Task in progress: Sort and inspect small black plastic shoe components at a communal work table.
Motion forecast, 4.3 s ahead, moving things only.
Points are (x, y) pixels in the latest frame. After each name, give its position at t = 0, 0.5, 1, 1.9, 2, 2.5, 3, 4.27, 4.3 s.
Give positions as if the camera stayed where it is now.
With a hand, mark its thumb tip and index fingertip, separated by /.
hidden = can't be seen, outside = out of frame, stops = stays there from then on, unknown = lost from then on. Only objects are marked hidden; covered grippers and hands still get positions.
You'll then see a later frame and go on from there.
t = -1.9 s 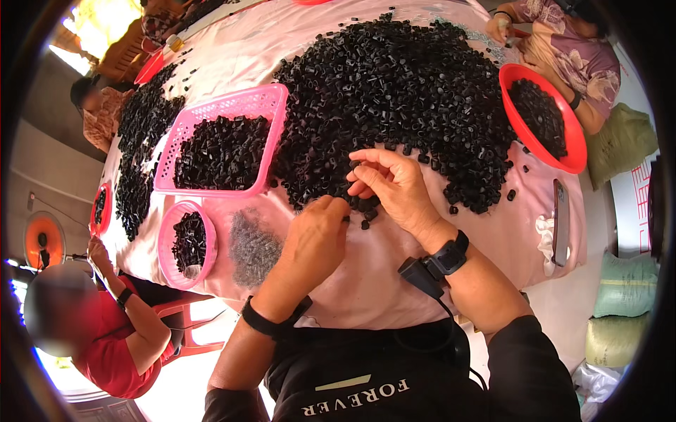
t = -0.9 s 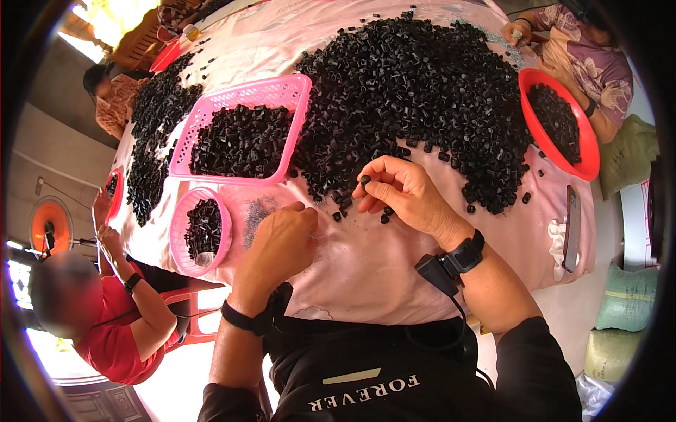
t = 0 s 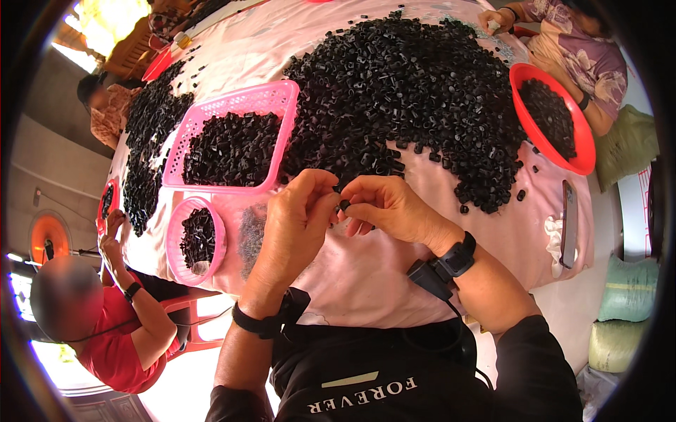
small black plastic shell: (344, 205) (345, 201) (345, 196) (348, 193) (349, 193) (350, 191) (344, 200) (347, 195) (347, 194)
left hand: (331, 195)/(334, 186) (343, 188)/(338, 180) (333, 198)/(335, 192) (341, 196)/(344, 192) (343, 194)/(345, 191) (341, 185)/(343, 187) (338, 190)/(336, 192) stops
right hand: (345, 210)/(341, 206) (345, 209)/(339, 207) (346, 200)/(342, 205) stops

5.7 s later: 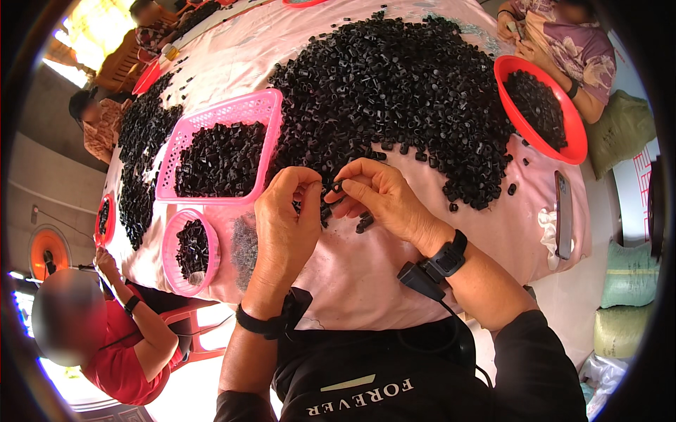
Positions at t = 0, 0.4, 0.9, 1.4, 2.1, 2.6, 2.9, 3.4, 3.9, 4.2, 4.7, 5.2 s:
small black plastic insert: hidden hidden hidden (320, 227) (327, 191) hidden hidden hidden hidden hidden hidden hidden
small black plastic shell: hidden hidden hidden hidden hidden hidden hidden hidden hidden (324, 212) (335, 201) (335, 193)
left hand: (316, 185)/(317, 180) (322, 182)/(323, 177) (324, 188)/(325, 184) (311, 230)/(315, 223) (323, 193)/(326, 185) (344, 205)/(343, 174) (341, 206)/(336, 173) (340, 208)/(340, 181) (254, 159)/(246, 143) (320, 217)/(324, 205) (326, 210)/(327, 200) (306, 194)/(307, 190)
right hand: (343, 182)/(336, 184) (337, 194)/(329, 192) (338, 188)/(332, 188) (341, 188)/(333, 188) (335, 198)/(328, 197) (338, 191)/(333, 199) (338, 191)/(332, 198) (338, 191)/(336, 204) (352, 168)/(342, 178) (357, 163)/(347, 172) (339, 194)/(336, 196) (339, 195)/(330, 191)

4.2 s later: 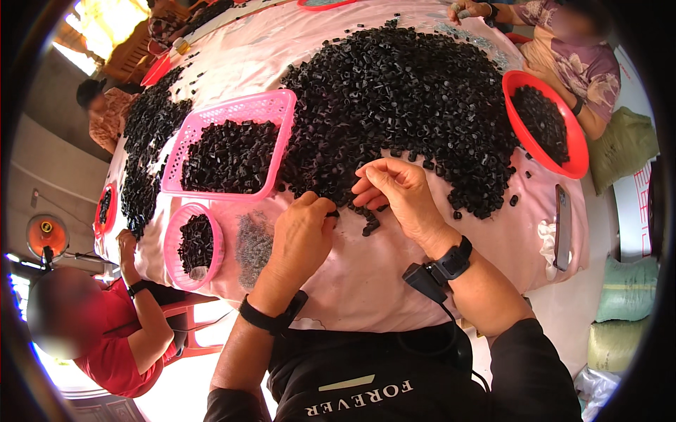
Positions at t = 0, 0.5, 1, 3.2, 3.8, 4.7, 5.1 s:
small black plastic shell: (332, 214) (344, 203) (344, 196) (349, 211) (348, 206) (349, 203) (356, 191)
left hand: (328, 219)/(332, 207) (334, 212)/(336, 202) (316, 195)/(318, 191) (328, 213)/(332, 207) (327, 205)/(329, 196) (337, 199)/(346, 192) (326, 210)/(333, 204)
right hand: (368, 168)/(357, 176) (348, 196)/(345, 198) (349, 198)/(340, 193) (339, 221)/(336, 216) (343, 213)/(334, 205) (342, 213)/(339, 210) (349, 201)/(344, 196)

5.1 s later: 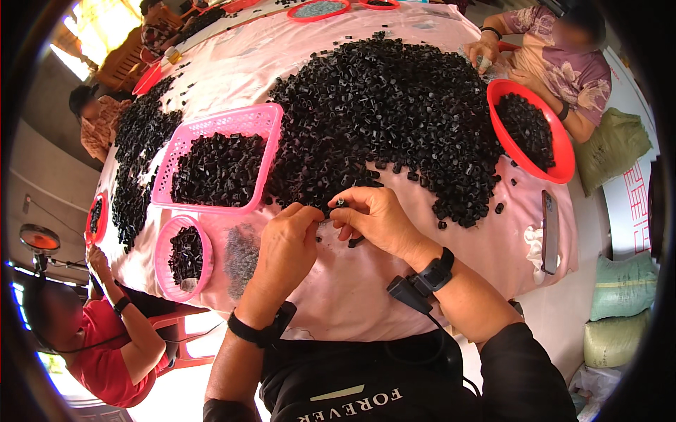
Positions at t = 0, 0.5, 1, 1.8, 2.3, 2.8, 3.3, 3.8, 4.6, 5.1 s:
small black plastic shell: (340, 204) (342, 204) (334, 212) (342, 191) (343, 191) (344, 187) (334, 199) (332, 201) (332, 205) hidden
small black plastic insert: hidden hidden hidden hidden hidden (346, 232) (323, 198) hidden hidden hidden
left hand: (311, 223)/(318, 216) (322, 215)/(331, 201) (320, 210)/(322, 204) (317, 227)/(321, 221) (326, 230)/(330, 226) (338, 238)/(341, 229) (322, 204)/(321, 195) (325, 200)/(328, 194) (334, 218)/(333, 188) (287, 185)/(276, 156)
right hand: (333, 213)/(328, 209) (333, 213)/(330, 210) (333, 216)/(323, 216) (341, 194)/(337, 194) (341, 196)/(336, 193) (343, 193)/(339, 187) (335, 206)/(332, 202) (333, 205)/(329, 207) (334, 205)/(329, 211) (344, 186)/(337, 198)

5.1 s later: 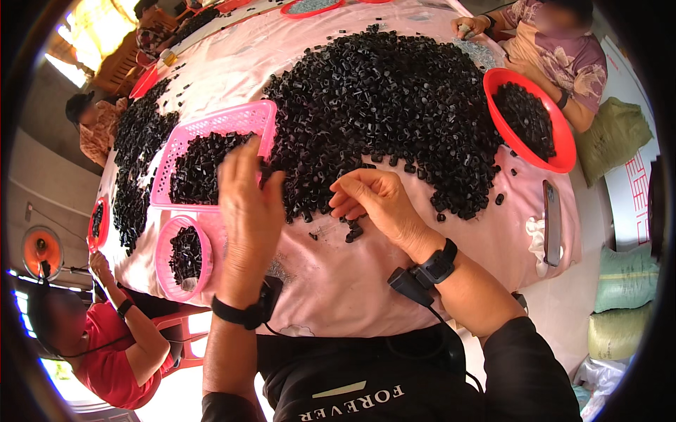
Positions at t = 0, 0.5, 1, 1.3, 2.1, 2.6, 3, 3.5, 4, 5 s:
small black plastic shell: hidden (338, 212) (334, 223) (328, 214) (351, 171) (346, 177) (340, 185) (330, 208) (331, 211) (331, 220)
left hand: (283, 182)/(270, 153) (329, 223)/(335, 205) (330, 230)/(333, 212) (329, 225)/(328, 211) (345, 243)/(343, 229) (310, 232)/(314, 224) (310, 243)/(317, 233) (307, 229)/(313, 215) (313, 226)/(319, 211) (310, 218)/(315, 210)
right hand: (340, 181)/(333, 193) (351, 170)/(343, 180) (350, 171)/(342, 180) (343, 196)/(330, 192) (345, 179)/(344, 170) (339, 185)/(337, 180) (333, 194)/(332, 190) (324, 217)/(326, 213) (324, 220)/(326, 213) (323, 231)/(326, 221)

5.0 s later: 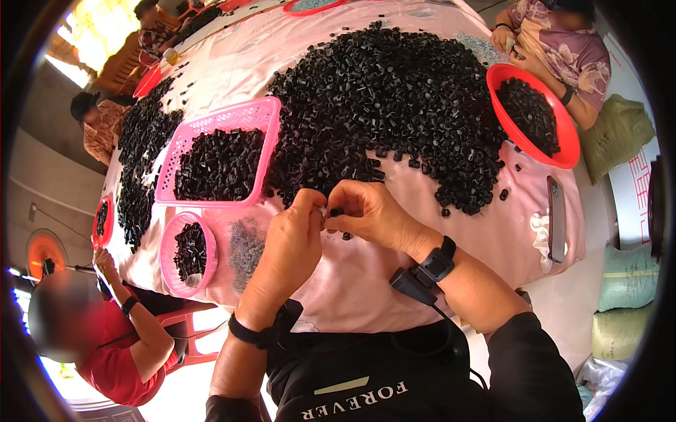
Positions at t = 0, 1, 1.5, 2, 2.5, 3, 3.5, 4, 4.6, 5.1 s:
small black plastic shell: (336, 212) (342, 201) (344, 198) (341, 205) (335, 206) (336, 203) (337, 188) (343, 177) (332, 194) (335, 188)
small black plastic insert: hidden hidden hidden hidden hidden hidden hidden (348, 223) (328, 191) hidden
left hand: (315, 210)/(320, 202) (320, 212)/(323, 205) (321, 211)/(325, 203) (309, 215)/(310, 216) (313, 207)/(318, 199) (322, 202)/(332, 192) (314, 194)/(319, 188) (343, 233)/(348, 223) (322, 189)/(328, 181) (324, 188)/(330, 179)
right hand: (328, 223)/(331, 213) (329, 214)/(333, 205) (329, 209)/(334, 202) (328, 218)/(331, 208) (327, 219)/(325, 212) (328, 214)/(330, 215) (335, 194)/(330, 197) (341, 184)/(338, 185) (331, 202)/(334, 210) (335, 187)/(330, 199)

